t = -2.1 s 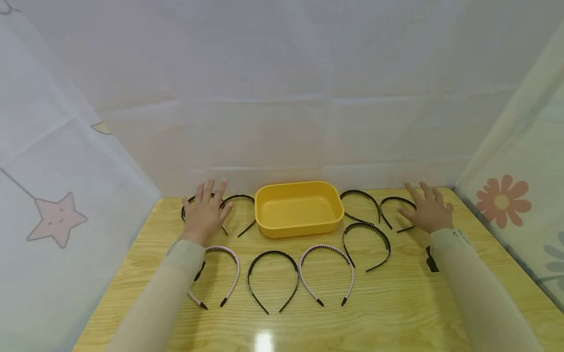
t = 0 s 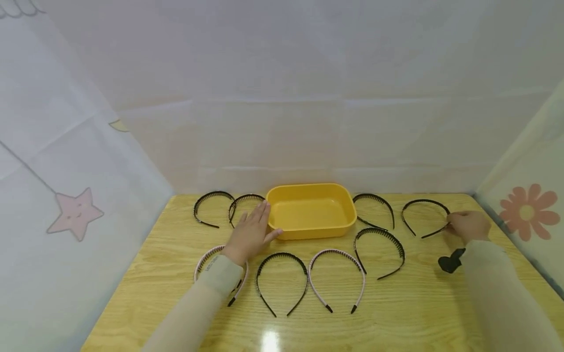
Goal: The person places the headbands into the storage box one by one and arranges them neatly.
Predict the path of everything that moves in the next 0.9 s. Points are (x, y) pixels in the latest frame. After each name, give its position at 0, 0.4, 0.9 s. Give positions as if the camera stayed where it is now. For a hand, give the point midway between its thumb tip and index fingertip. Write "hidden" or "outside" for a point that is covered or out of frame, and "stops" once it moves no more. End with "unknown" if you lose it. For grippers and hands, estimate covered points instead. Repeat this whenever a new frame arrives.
thin black headband: (426, 217) (428, 207) (400, 197)
right hand: (442, 216) (442, 204) (415, 193)

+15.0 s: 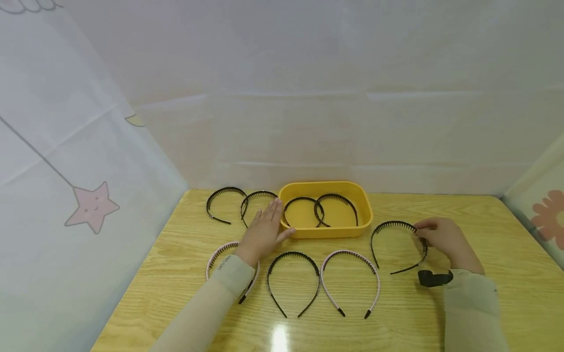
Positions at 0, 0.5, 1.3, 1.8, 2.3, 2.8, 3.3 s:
black toothed headband: (399, 246) (405, 230) (402, 207) (380, 203) (358, 203) (331, 198) hidden
right hand: (409, 228) (421, 218) (425, 206) (401, 203) (377, 204) (349, 196) unknown

